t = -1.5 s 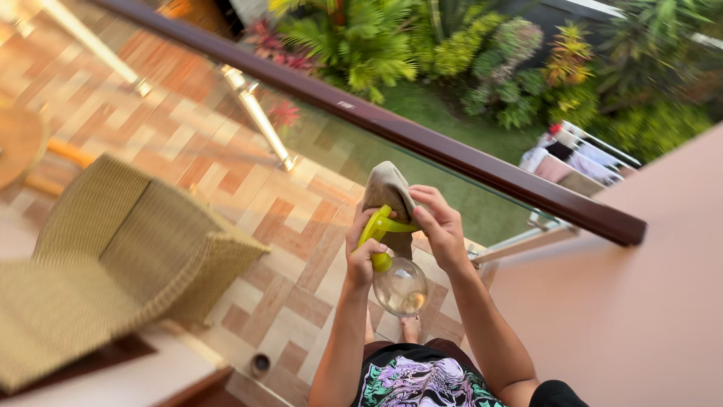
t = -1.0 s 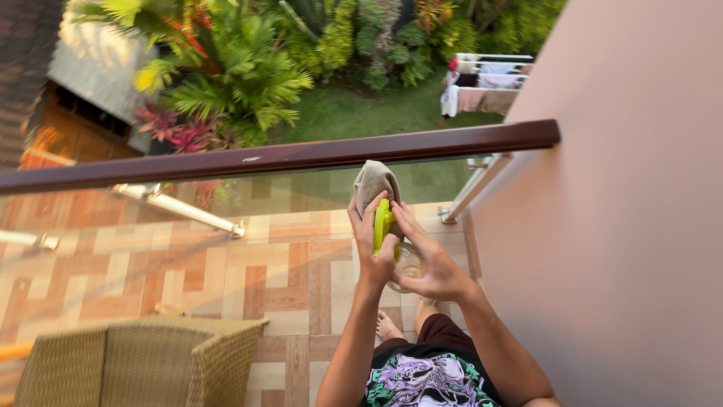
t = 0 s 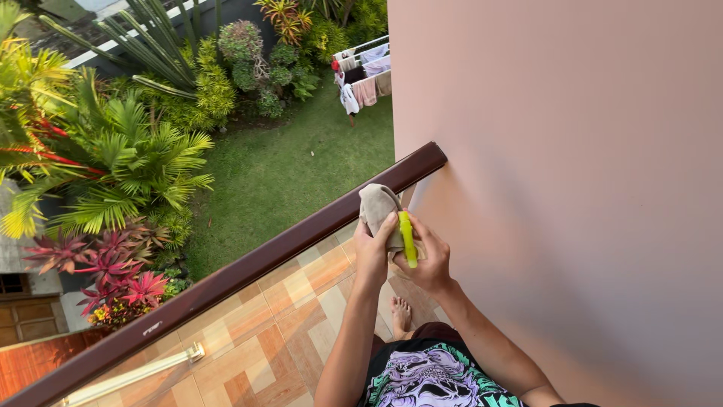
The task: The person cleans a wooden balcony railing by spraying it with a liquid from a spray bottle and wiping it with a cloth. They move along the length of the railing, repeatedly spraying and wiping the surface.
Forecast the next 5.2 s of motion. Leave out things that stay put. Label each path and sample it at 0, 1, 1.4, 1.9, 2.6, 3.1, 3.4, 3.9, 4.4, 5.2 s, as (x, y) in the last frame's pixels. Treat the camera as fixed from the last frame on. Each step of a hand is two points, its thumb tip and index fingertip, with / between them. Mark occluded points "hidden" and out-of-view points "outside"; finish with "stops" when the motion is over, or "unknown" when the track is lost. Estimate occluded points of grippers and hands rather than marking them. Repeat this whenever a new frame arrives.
beige cleaning cloth: (380, 210) (443, 116) (458, 73) (493, 67) (497, 65) (465, 76) (485, 60) (489, 49) (451, 76) (493, 55)
clear spray bottle with yellow-green trigger: (409, 249) (471, 154) (483, 127) (493, 116) (494, 110) (494, 110) (495, 114) stops
left hand: (391, 216)/(383, 202) (445, 112)/(443, 106) (454, 56)/(451, 58) (487, 101)/(501, 71) (489, 86)/(510, 71) (463, 95)/(476, 70) (491, 82)/(491, 47) (498, 65)/(487, 38) (460, 94)/(447, 70) (503, 72)/(491, 46)
right hand: (396, 247)/(411, 214) (476, 135)/(477, 133) (488, 111)/(489, 107) (496, 104)/(500, 95) (495, 100)/(497, 90) (496, 101)/(501, 89) (496, 104)/(500, 94) (498, 105)/(503, 95) (495, 102)/(495, 98) (495, 111)/(501, 99)

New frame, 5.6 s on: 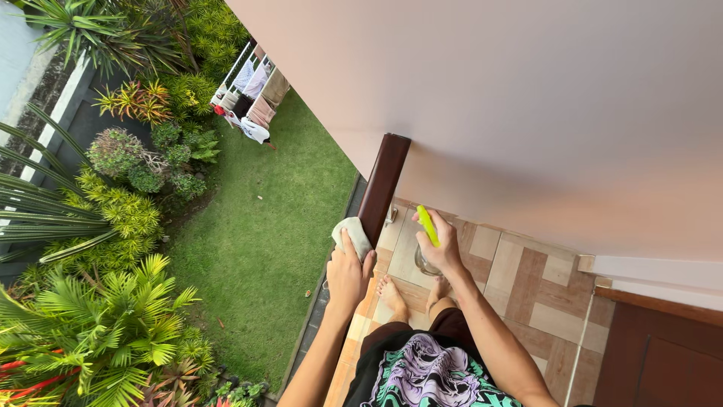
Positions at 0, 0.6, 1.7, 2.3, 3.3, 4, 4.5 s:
beige cleaning cloth: (351, 235) (379, 155) (368, 195) (346, 276) (359, 210) (345, 298) (359, 216)
clear spray bottle with yellow-green trigger: (428, 242) (434, 253) (437, 290) (434, 325) (431, 331) (417, 324) (418, 310)
left hand: (373, 253)/(342, 230) (396, 170)/(392, 137) (392, 211)/(370, 185) (368, 302)/(341, 276) (381, 222)/(351, 199) (370, 312)/(343, 289) (381, 226)/(371, 198)
right hand: (422, 231)/(417, 217) (428, 244)/(426, 228) (431, 282)/(423, 265) (426, 315)/(416, 301) (427, 322)/(418, 305) (412, 313)/(406, 299) (412, 303)/(406, 286)

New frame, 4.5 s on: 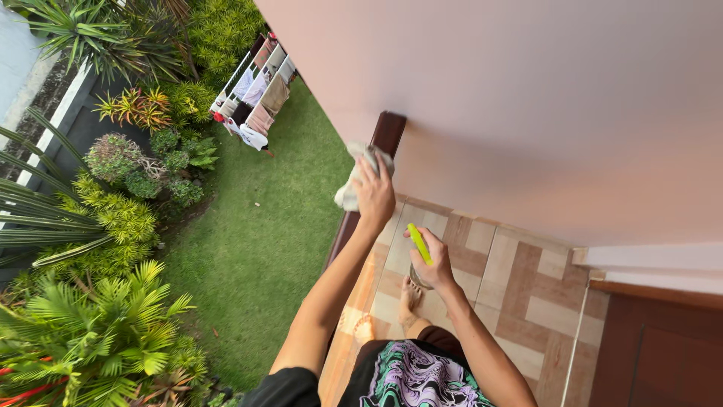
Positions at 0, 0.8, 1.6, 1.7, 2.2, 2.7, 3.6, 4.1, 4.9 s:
beige cleaning cloth: (363, 172) (371, 174) (357, 218) (365, 191) (368, 200) (356, 230) (359, 228) (318, 309) (351, 197)
clear spray bottle with yellow-green trigger: (420, 257) (429, 257) (419, 295) (420, 296) (432, 272) (431, 279) (430, 286) (420, 304) (434, 315)
left hand: (384, 183)/(375, 154) (387, 202)/(385, 175) (380, 236)/(353, 212) (391, 206)/(364, 180) (387, 234)/(364, 205) (384, 253)/(362, 222) (370, 262)/(372, 254) (345, 334)/(317, 313) (369, 215)/(345, 191)
right hand: (415, 250)/(409, 234) (423, 247)/(418, 233) (412, 284)/(408, 275) (413, 286)/(409, 273) (429, 263)/(423, 249) (429, 272)/(422, 254) (426, 277)/(420, 260) (411, 294)/(406, 289) (429, 307)/(419, 289)

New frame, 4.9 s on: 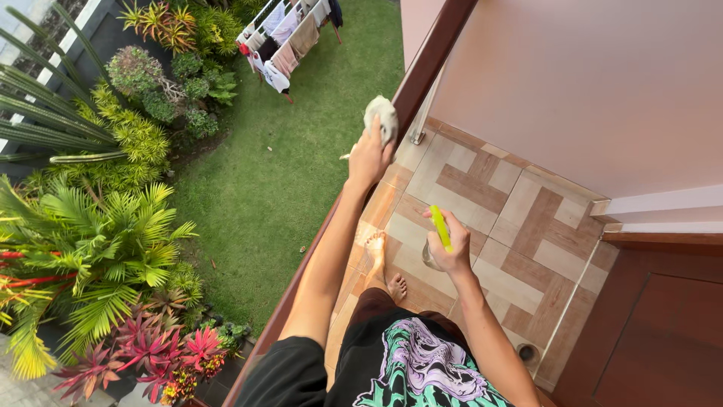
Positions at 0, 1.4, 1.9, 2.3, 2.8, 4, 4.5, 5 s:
beige cleaning cloth: (380, 120) (355, 157) (330, 212) (372, 137) (372, 167) (381, 142) (355, 234) (390, 149)
clear spray bottle with yellow-green trigger: (437, 240) (415, 241) (410, 239) (417, 243) (415, 240) (416, 268) (417, 257) (422, 257)
left hand: (393, 142)/(375, 112) (362, 189)/(377, 158) (336, 234)/(352, 207) (379, 163)/(381, 126) (373, 196)/(371, 162) (397, 168)/(400, 139) (357, 268)/(367, 243) (408, 169)/(413, 151)
right hand: (434, 232)/(429, 213) (409, 234)/(405, 217) (406, 232)/(399, 215) (410, 236)/(407, 218) (411, 234)/(405, 216) (412, 259)/(409, 243) (414, 251)/(410, 234) (419, 250)/(417, 233)

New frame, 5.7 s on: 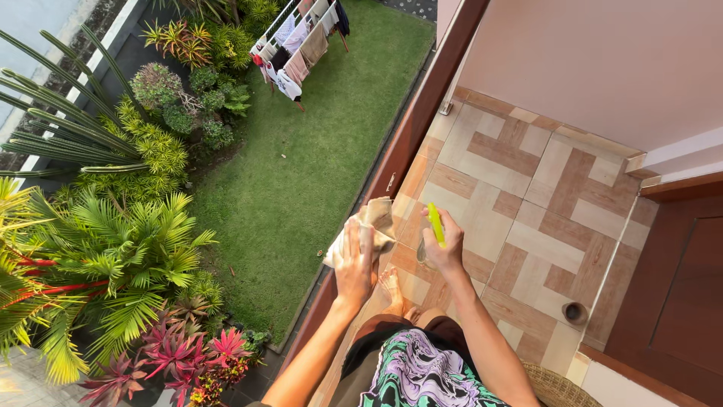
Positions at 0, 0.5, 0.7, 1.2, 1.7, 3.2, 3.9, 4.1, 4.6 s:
beige cleaning cloth: (365, 228) (392, 143) (399, 138) (357, 205) (338, 235) (354, 233) (387, 163) (388, 165) (343, 263)
clear spray bottle with yellow-green trigger: (433, 235) (432, 240) (433, 242) (425, 250) (422, 265) (408, 275) (412, 281) stops
left hand: (376, 254)/(369, 225) (405, 161)/(393, 126) (399, 158)/(387, 128) (356, 226)/(346, 200) (344, 255)/(317, 230) (364, 258)/(364, 236) (401, 177)/(407, 156) (397, 189)/(407, 166) (353, 276)/(342, 249)
right hand: (431, 228)/(426, 213) (430, 234)/(426, 217) (429, 235)/(427, 218) (421, 243)/(413, 226) (417, 259)/(410, 245) (405, 270)/(402, 255) (409, 276)/(407, 260) (409, 274)/(408, 259) (406, 280)/(402, 263)

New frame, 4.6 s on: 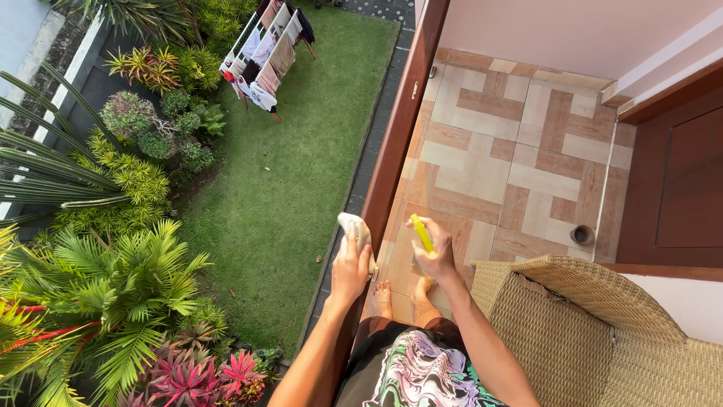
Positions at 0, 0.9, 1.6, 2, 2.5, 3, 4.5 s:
beige cleaning cloth: (356, 234) (368, 200) (396, 125) (384, 180) (352, 261) (347, 266) (390, 157)
clear spray bottle with yellow-green trigger: (421, 244) (427, 245) (440, 258) (432, 252) (421, 272) (431, 299) (438, 286)
left hand: (367, 245)/(353, 221) (378, 223)/(369, 195) (416, 145)/(414, 115) (394, 208)/(402, 192) (373, 297)/(379, 280) (381, 278)/(371, 252) (405, 173)/(395, 151)
right hand: (419, 241)/(413, 225) (423, 241)/(420, 222) (436, 251)/(433, 233) (427, 248)/(425, 230) (418, 270)/(411, 253) (427, 295)/(419, 279) (434, 282)/(429, 265)

